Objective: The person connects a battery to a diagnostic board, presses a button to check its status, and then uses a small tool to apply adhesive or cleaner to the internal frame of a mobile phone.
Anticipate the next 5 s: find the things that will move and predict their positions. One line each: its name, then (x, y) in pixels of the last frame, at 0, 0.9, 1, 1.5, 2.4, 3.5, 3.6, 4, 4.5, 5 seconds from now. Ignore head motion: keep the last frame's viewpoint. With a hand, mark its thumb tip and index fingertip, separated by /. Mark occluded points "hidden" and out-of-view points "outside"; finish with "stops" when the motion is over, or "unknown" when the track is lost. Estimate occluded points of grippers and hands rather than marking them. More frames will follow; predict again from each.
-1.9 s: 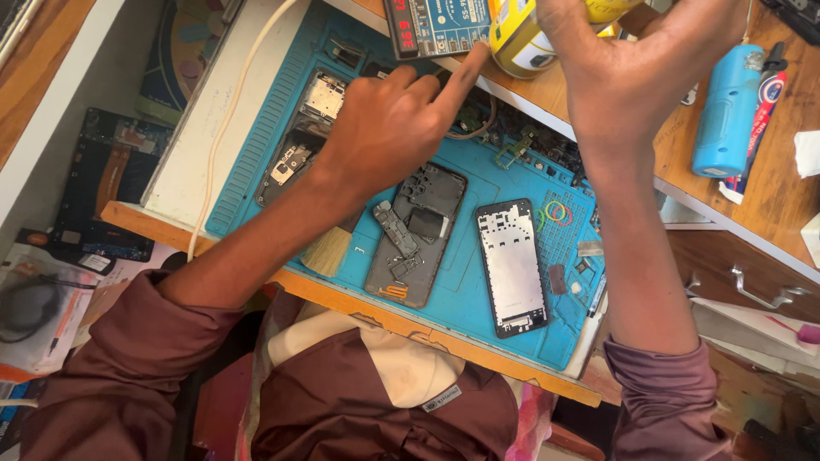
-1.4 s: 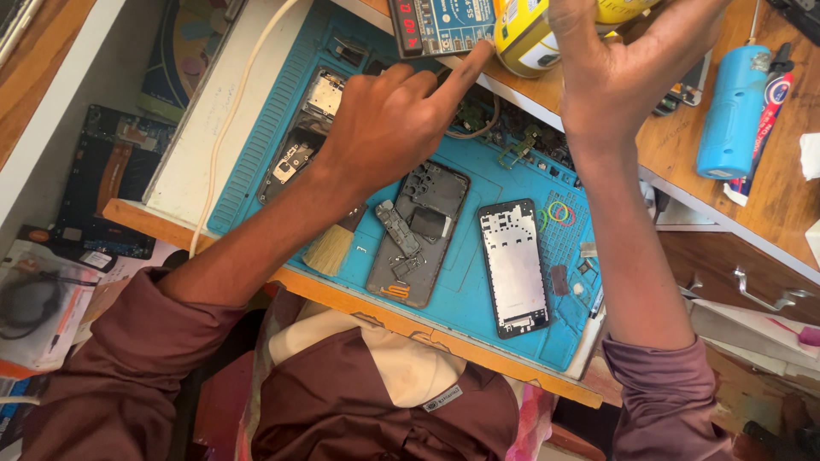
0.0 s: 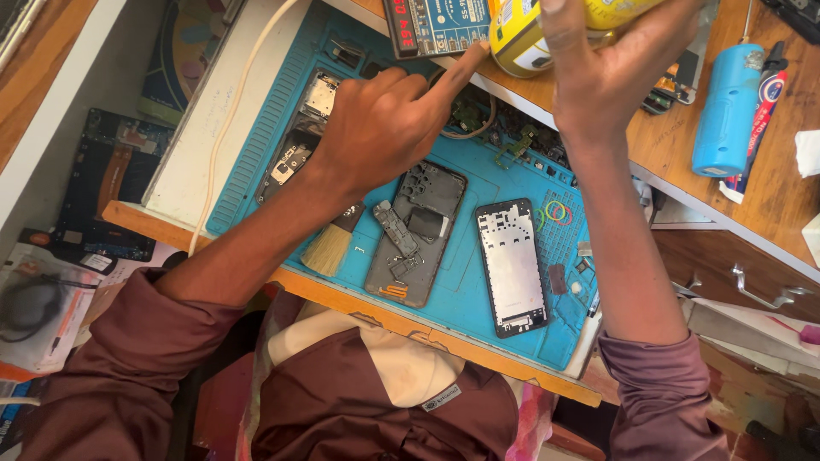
left hand: (436, 97)/(480, 40) (419, 90)/(483, 37) (419, 90)/(483, 37) (435, 92)/(472, 40) (428, 95)/(483, 43) (439, 95)/(476, 43) (439, 95)/(475, 43) (439, 96)/(477, 44) (437, 94)/(478, 43) (470, 112)/(484, 78)

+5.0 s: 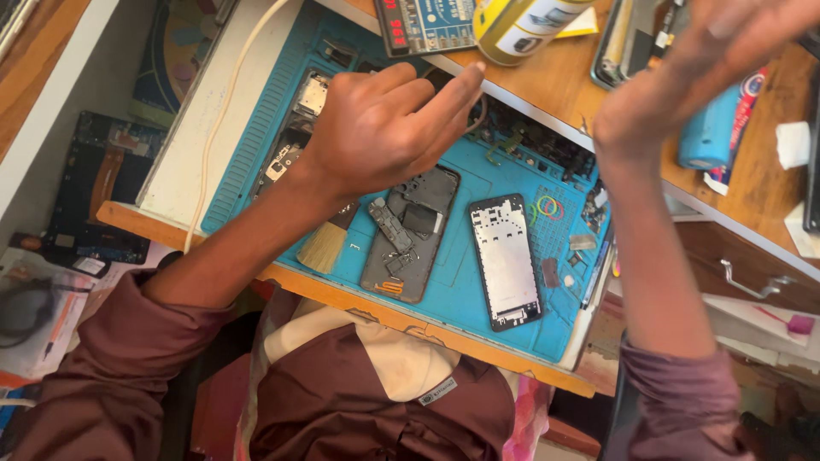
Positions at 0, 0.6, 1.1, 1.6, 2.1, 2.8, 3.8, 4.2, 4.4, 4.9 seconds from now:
black phone frame with silver plate: (505, 262) (511, 263) (512, 259) (425, 313) (422, 318) (441, 374) (424, 371) (407, 340) (402, 347) (406, 333)
small flat dark scraping tool: (550, 271) hidden hidden hidden (568, 292) (453, 313) (424, 304) (409, 298) (410, 292) (405, 298)
left hand: (460, 103)/(473, 68) (464, 246)/(442, 242) (476, 263)/(474, 217) (382, 209)/(469, 205) (380, 214)/(469, 204) (402, 247)/(479, 263) (408, 253)/(479, 247) (388, 229)/(453, 256) (385, 227)/(447, 264) (413, 237)/(443, 262)
right hand: (697, 35)/outside (491, 264)/(534, 212) (488, 259)/(553, 198) (549, 267)/(542, 246) (547, 282)/(554, 270) (459, 308)/(467, 286) (433, 295)/(444, 279) (414, 295)/(426, 277) (417, 290)/(428, 272) (410, 291)/(422, 278)

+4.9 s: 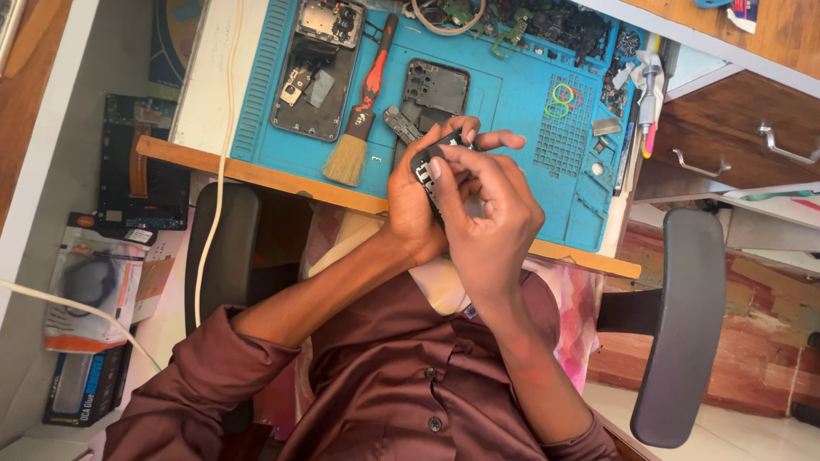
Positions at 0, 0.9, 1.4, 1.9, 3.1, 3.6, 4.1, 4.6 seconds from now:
black phone frame with silver plate: (439, 192) (455, 192) (455, 196) (436, 202) (437, 204) (435, 202) (437, 200) (420, 188)
small flat dark scraping tool: (433, 152) (424, 158) (423, 160) (437, 160) (397, 177) (400, 171) (401, 173) (418, 164)
left hand: (433, 122)/(466, 142) (430, 129)/(463, 144) (432, 130)/(467, 149) (405, 117)/(421, 160) (423, 123)/(420, 161) (427, 119)/(421, 156) stops
right hand: (438, 166)/(448, 150) (429, 172)/(439, 158) (429, 172)/(441, 157) (445, 172)/(448, 149) (402, 188)/(412, 165) (402, 185)/(412, 165) (403, 187)/(412, 166) (419, 174)/(429, 155)

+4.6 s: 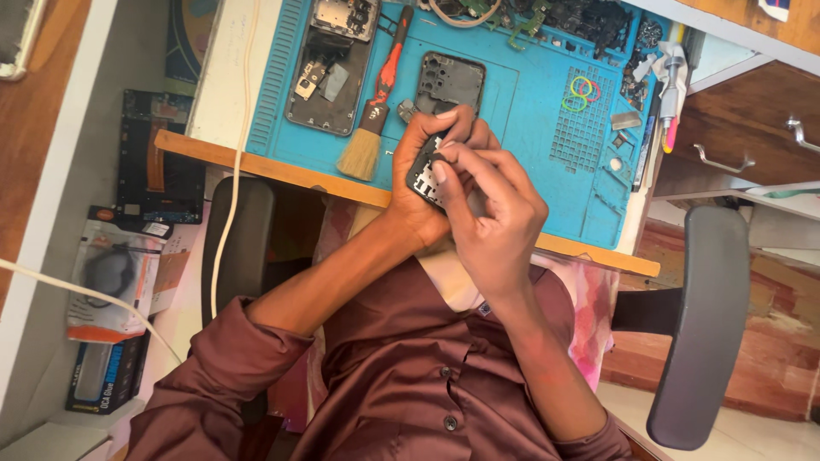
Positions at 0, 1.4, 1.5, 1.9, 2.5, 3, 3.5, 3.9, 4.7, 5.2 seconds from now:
black phone frame with silver plate: (438, 183) (430, 167) (436, 174) (430, 174) (430, 169) (430, 175) (428, 173) stops
small flat dark scraping tool: (437, 159) (417, 176) (421, 170) (425, 161) (423, 166) (429, 168) (427, 162) (426, 169) (422, 165) (431, 155)
right hand: (438, 169)/(448, 149) (425, 180)/(429, 160) (426, 178)/(433, 157) (429, 170)/(439, 150) (429, 176)/(436, 156) (433, 178)/(441, 156) (429, 172)/(439, 152) (429, 177)/(433, 157) (428, 173)/(435, 153) (434, 164)/(444, 142)

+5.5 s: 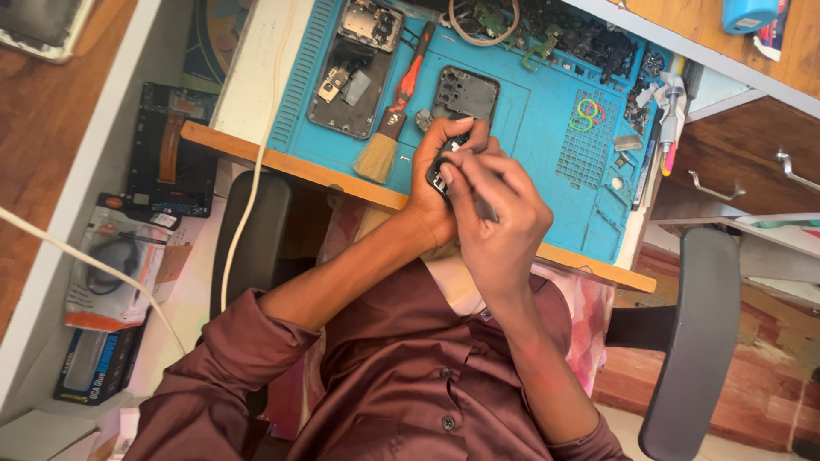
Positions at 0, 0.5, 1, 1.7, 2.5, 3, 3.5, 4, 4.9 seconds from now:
small flat dark scraping tool: (443, 161) (443, 165) (446, 163) (432, 175) (443, 168) (444, 160) (436, 162) (445, 161) (431, 177)
right hand: (447, 171)/(458, 153) (446, 179)/(454, 161) (449, 172)/(462, 153) (442, 180)/(445, 165) (452, 176)/(455, 156) (448, 169)/(459, 150) (444, 171)/(450, 155) (447, 167)/(457, 151) (438, 180)/(442, 163)

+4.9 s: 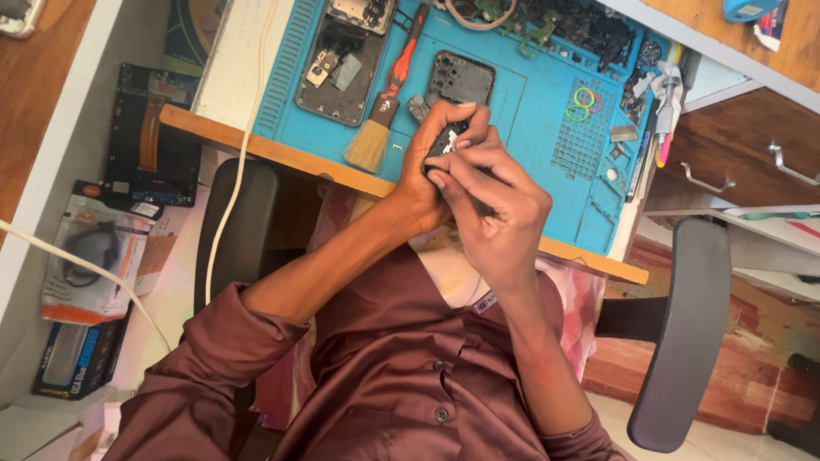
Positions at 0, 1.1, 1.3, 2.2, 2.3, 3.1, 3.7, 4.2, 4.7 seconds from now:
right hand: (436, 171)/(441, 153) (439, 167)/(446, 150) (438, 168)/(444, 151) (468, 174)/(449, 151) (466, 172)/(450, 152) (460, 163)/(453, 145) (451, 165)/(445, 147) (441, 164)/(444, 148) (451, 167)/(445, 149)

